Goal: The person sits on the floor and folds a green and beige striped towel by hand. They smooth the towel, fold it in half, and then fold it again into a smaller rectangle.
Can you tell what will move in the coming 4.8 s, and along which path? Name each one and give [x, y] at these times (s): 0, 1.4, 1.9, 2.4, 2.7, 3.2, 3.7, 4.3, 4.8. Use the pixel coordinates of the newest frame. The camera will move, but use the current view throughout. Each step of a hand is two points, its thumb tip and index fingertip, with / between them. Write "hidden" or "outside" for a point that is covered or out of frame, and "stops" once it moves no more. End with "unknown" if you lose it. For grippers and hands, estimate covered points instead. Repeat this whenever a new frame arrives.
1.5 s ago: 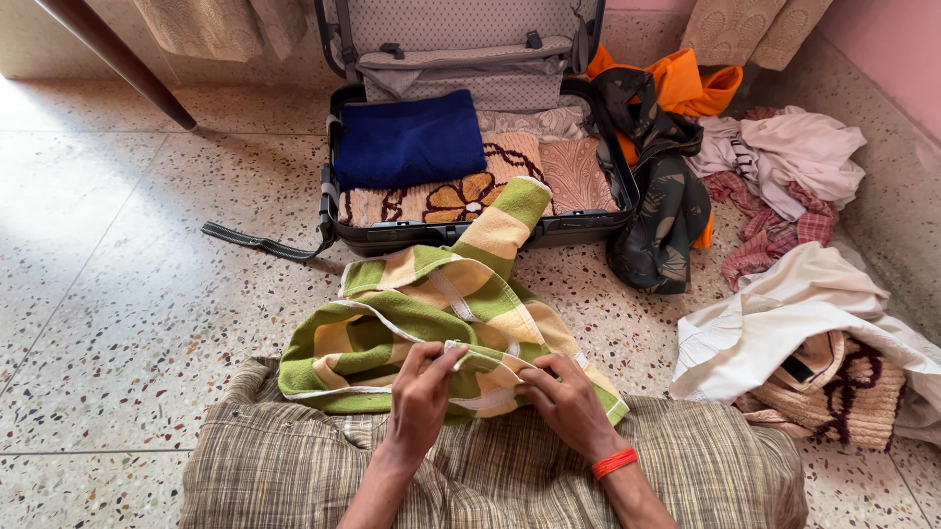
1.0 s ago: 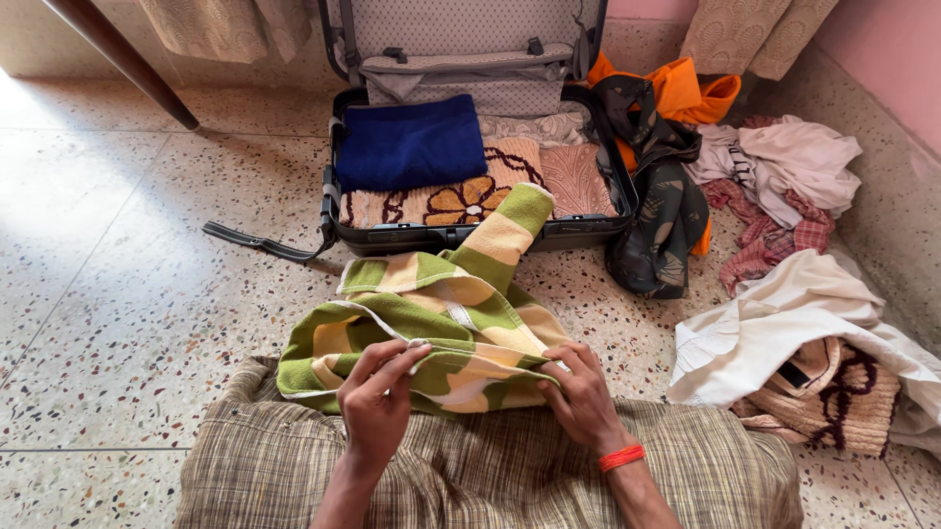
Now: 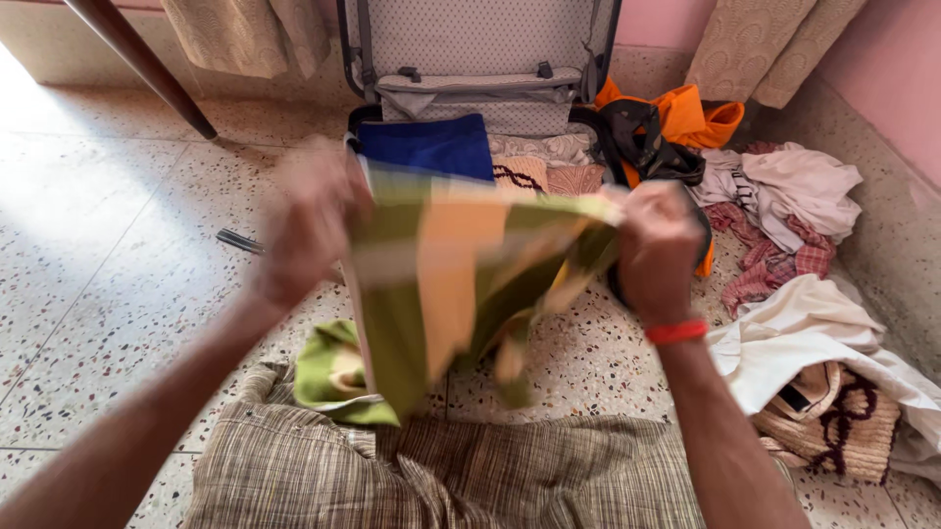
green and beige striped towel: [448, 287] [490, 353] stops
left hand: [341, 177]/[356, 197] [357, 337]/[351, 326] [361, 341]/[344, 315] [364, 347]/[366, 335] [368, 347]/[368, 334] [364, 346]/[364, 334] [360, 344]/[358, 331] [355, 347]/[359, 336] [349, 338]/[353, 333]
right hand: [612, 202]/[606, 195] [562, 418]/[561, 418] [569, 398]/[565, 390] [564, 396]/[561, 389] [533, 406]/[543, 378] [517, 405]/[520, 395] [527, 394]/[529, 386] [539, 387]/[535, 374] [530, 398]/[534, 386]

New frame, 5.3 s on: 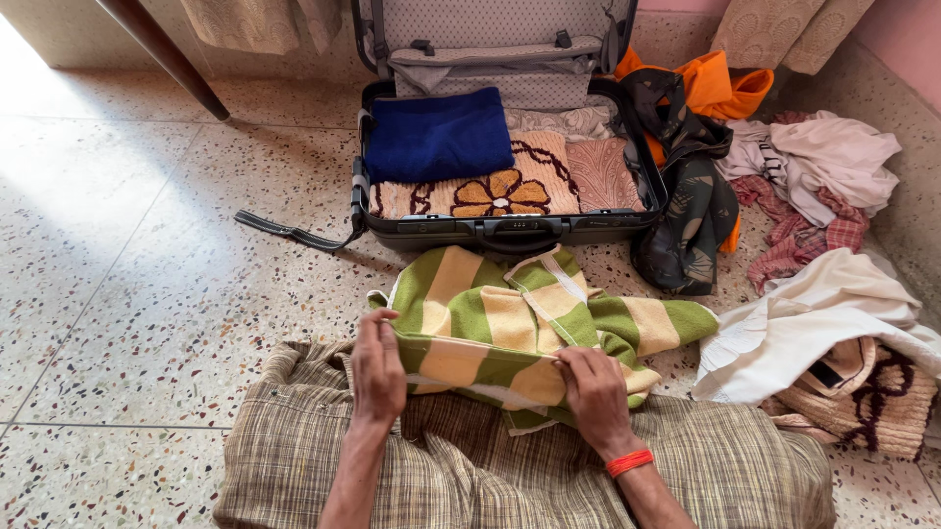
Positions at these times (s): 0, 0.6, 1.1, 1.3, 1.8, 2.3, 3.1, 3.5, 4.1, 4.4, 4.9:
green and beige striped towel: [510, 334] [512, 334] [512, 330] [511, 331] [512, 328] [513, 328] [513, 328] [503, 211] [493, 317] [506, 303] [493, 316]
left hand: [386, 323]/[397, 315] [430, 338]/[422, 336] [492, 389]/[488, 373] [478, 367]/[474, 353] [481, 381]/[497, 375] [495, 376]/[489, 365] [454, 375]/[444, 366] [370, 118]/[364, 121] [415, 345]/[414, 331] [407, 337]/[402, 323] [426, 349]/[426, 333]
right hand: [559, 366]/[561, 353] [551, 380]/[550, 368] [563, 369]/[561, 352] [551, 380]/[545, 366] [565, 368]/[561, 351] [537, 394]/[536, 378] [584, 402]/[571, 370] [689, 132]/[693, 146] [664, 380]/[659, 359] [726, 292]/[730, 295] [640, 366]/[634, 362]

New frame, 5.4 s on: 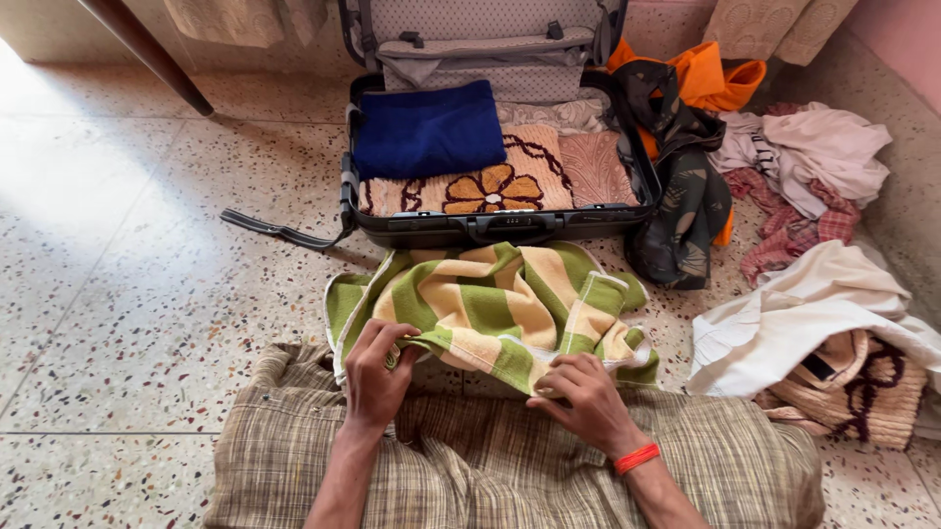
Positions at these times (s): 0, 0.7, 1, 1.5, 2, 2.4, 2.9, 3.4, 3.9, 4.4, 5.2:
left hand: [417, 345]/[414, 331] [435, 349]/[438, 347] [458, 366]/[465, 360] [444, 349]/[433, 348] [462, 364]/[453, 335] [457, 360]/[445, 349] [461, 366]/[451, 354] [461, 363]/[450, 353] [452, 362]/[443, 352] [430, 348]/[425, 328] [438, 343]/[434, 334]
right hand: [533, 406]/[543, 389] [512, 396]/[532, 364] [515, 369]/[541, 345] [496, 388]/[518, 356] [481, 362]/[492, 338] [494, 373]/[499, 363] [489, 370]/[502, 357] [495, 369]/[503, 353] [516, 360]/[517, 349] [545, 352]/[548, 342] [521, 395]/[524, 381]

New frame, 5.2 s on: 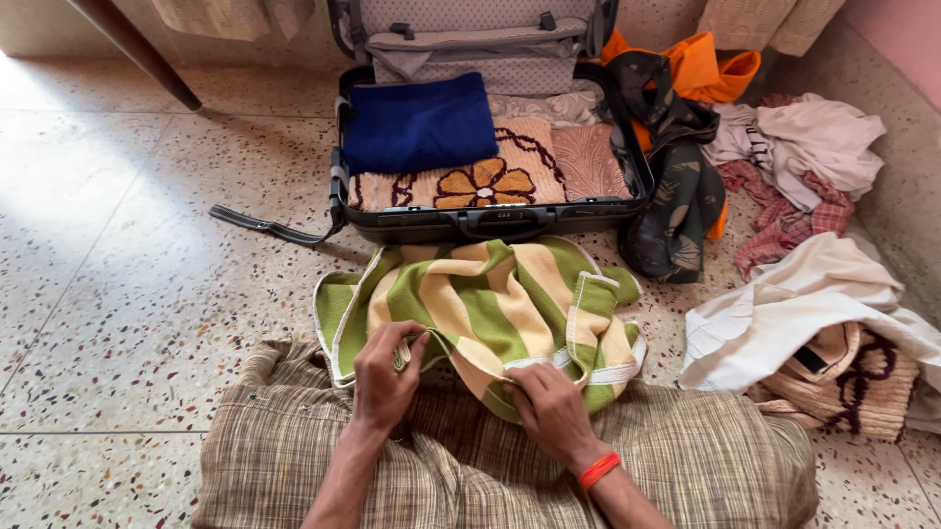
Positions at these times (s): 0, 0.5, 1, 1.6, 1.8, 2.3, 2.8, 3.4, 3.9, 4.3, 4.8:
left hand: [427, 338]/[423, 330] [431, 341]/[428, 331] [417, 335]/[417, 325] [426, 353]/[436, 325] [441, 355]/[452, 340] [440, 357]/[436, 351] [461, 372]/[464, 359] [452, 360]/[448, 356] [458, 379]/[455, 364] [412, 338]/[409, 330] [437, 374]/[437, 364]
right hand: [511, 390]/[513, 377] [492, 412]/[512, 391] [504, 389]/[510, 379] [580, 362]/[559, 335] [575, 358]/[561, 342] [520, 385]/[523, 356] [541, 367]/[536, 353] [535, 382]/[542, 363] [567, 366]/[564, 358] [617, 338]/[609, 328] [644, 344]/[634, 311]

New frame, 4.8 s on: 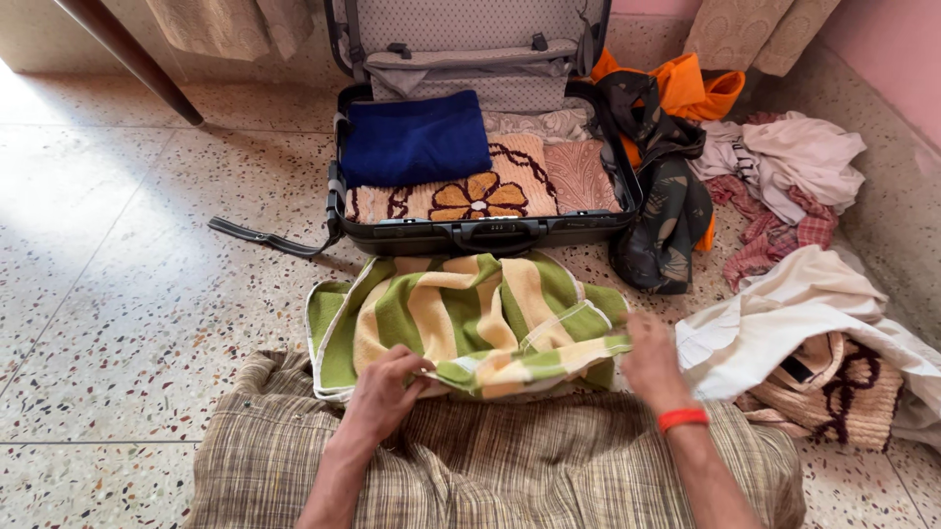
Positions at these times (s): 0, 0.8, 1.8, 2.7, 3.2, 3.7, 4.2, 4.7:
left hand: [428, 379]/[429, 370] [438, 405]/[426, 401] [387, 342]/[383, 329] [375, 338]/[369, 333] [382, 332]/[373, 314] [407, 342]/[390, 341] [416, 361]/[414, 354] [467, 402]/[460, 358]
right hand: [631, 349]/[620, 317] [514, 388]/[511, 356] [585, 327]/[591, 319] [570, 349]/[569, 335] [582, 344]/[582, 328] [616, 329]/[613, 319] [552, 354]/[561, 342] [549, 356]/[548, 340]

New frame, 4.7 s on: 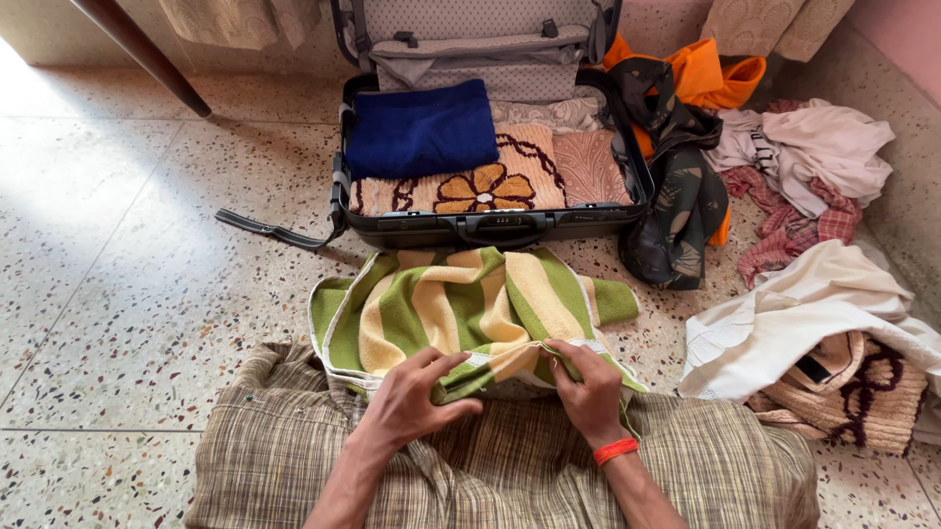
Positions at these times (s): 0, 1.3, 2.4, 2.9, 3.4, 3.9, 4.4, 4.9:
green and beige striped towel: [473, 319] [473, 228] [447, 325] [444, 336] [443, 324] stops
left hand: [467, 404]/[461, 359] [392, 140]/[386, 150] [384, 337]/[363, 329] [407, 346]/[397, 338] [476, 398]/[478, 380] [495, 405]/[495, 384] [483, 389]/[487, 376] [486, 405]/[492, 387]
right hand: [552, 359]/[551, 343] [693, 179]/[685, 165] [597, 374]/[587, 362] [561, 399]/[550, 388] [500, 398]/[501, 377] [511, 392]/[509, 383] [508, 395]/[510, 389] [504, 398]/[512, 374]

